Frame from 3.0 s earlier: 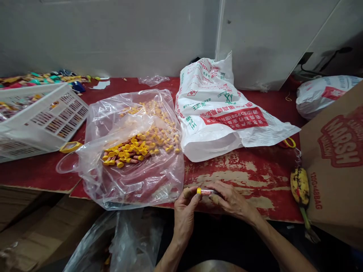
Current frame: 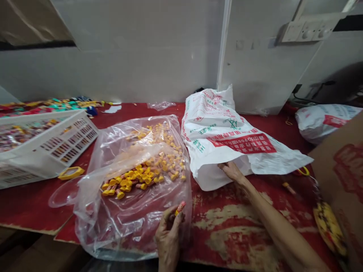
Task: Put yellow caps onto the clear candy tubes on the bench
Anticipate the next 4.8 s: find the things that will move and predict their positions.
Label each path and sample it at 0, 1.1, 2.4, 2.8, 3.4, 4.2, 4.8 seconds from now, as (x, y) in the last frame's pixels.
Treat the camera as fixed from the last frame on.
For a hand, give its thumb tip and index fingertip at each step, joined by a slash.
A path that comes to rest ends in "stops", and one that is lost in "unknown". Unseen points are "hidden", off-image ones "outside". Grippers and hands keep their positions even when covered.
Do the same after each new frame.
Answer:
yellow cap with pink candy stick: (180, 209) (243, 211) (295, 177) stops
clear candy tube: hidden (251, 214) (300, 181) stops
yellow cap with pink candy stick: hidden hidden hidden (202, 210) (232, 236) (249, 234) (270, 195)
clear candy tube: hidden hidden hidden (227, 189) (253, 215) (254, 236) (271, 208)
left hand: (183, 213)/(179, 207) (214, 227)/(216, 215) unknown
right hand: (219, 162)/(217, 164) (248, 214)/(243, 207) unknown

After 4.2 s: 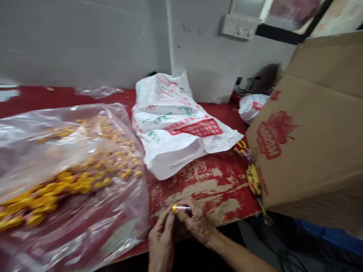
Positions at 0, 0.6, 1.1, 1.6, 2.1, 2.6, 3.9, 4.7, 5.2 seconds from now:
yellow cap with pink candy stick: (177, 208) (212, 169) (213, 160) (213, 160) (213, 160) (213, 160) hidden hidden hidden
clear candy tube: (183, 208) (204, 179) (215, 163) (215, 163) (215, 163) (215, 163) hidden hidden hidden
yellow cap with pink candy stick: hidden hidden hidden (148, 201) (179, 204) (184, 205) (220, 159) stops
clear candy tube: hidden hidden hidden (184, 173) (181, 206) hidden (223, 163) stops
left hand: (178, 212)/(178, 205) (92, 197)/(101, 190) (93, 196)/(99, 193) (131, 204)/(134, 198) (171, 208)/(174, 200) (179, 216)/(183, 201) (115, 189)/(121, 186) unknown
right hand: (180, 211)/(179, 207) (217, 173)/(218, 166) (180, 144)/(182, 142) (182, 175)/(177, 166) (179, 206)/(175, 198) (182, 200)/(178, 200) unknown

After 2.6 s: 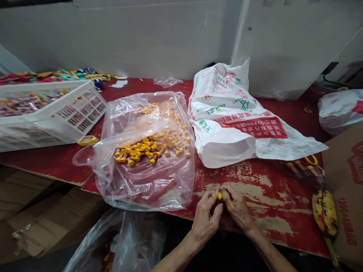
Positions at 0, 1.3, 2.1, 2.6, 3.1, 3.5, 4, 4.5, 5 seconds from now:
yellow cap with pink candy stick: (220, 196) (271, 166) (271, 166) (271, 166) (271, 166) (271, 166) (271, 166) hidden hidden
yellow cap with pink candy stick: hidden hidden hidden (200, 196) (218, 204) (231, 181) hidden hidden hidden
clear candy tube: hidden hidden hidden (226, 181) (224, 206) (237, 184) hidden hidden hidden
left hand: (221, 203)/(227, 192) (171, 159)/(174, 159) unknown

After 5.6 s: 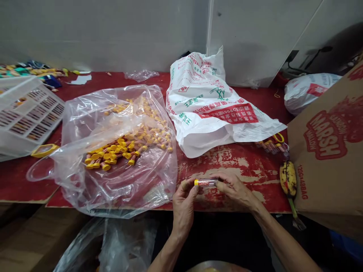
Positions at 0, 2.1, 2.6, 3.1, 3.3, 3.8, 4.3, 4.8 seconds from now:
yellow cap with pink candy stick: hidden (152, 186) (164, 188) (176, 189) (184, 188) (197, 190) (198, 193) hidden
clear candy tube: hidden hidden hidden hidden (211, 151) (206, 188) (202, 195) hidden
left hand: (198, 186)/(197, 179) (152, 189)/(150, 186) unknown

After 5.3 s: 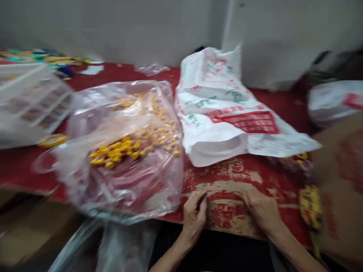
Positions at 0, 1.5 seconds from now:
right hand: (247, 194)/(248, 200) (257, 180)/(253, 178)

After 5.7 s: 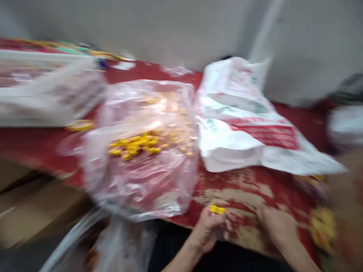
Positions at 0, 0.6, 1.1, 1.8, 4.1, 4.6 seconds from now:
yellow cap with pink candy stick: hidden (238, 203) (238, 211) (237, 209) hidden hidden
clear candy tube: hidden (242, 213) (239, 222) (238, 219) hidden hidden
yellow cap with pink candy stick: (221, 212) (231, 207) (230, 212) (231, 211) hidden hidden
clear candy tube: (221, 224) (235, 221) (232, 221) (231, 220) hidden hidden
yellow cap with pink candy stick: (214, 209) (225, 208) (223, 208) (223, 206) hidden hidden
clear candy tube: (214, 222) (228, 224) (225, 220) (224, 218) hidden hidden
left hand: (228, 219)/(227, 206) (227, 205)/(232, 200) (225, 204)/(234, 197) (228, 206)/(235, 199) unknown
right hand: (249, 203)/(251, 206) (240, 209)/(239, 202) (305, 180)/(306, 180) (273, 218)/(273, 226) (294, 197)/(295, 199) unknown

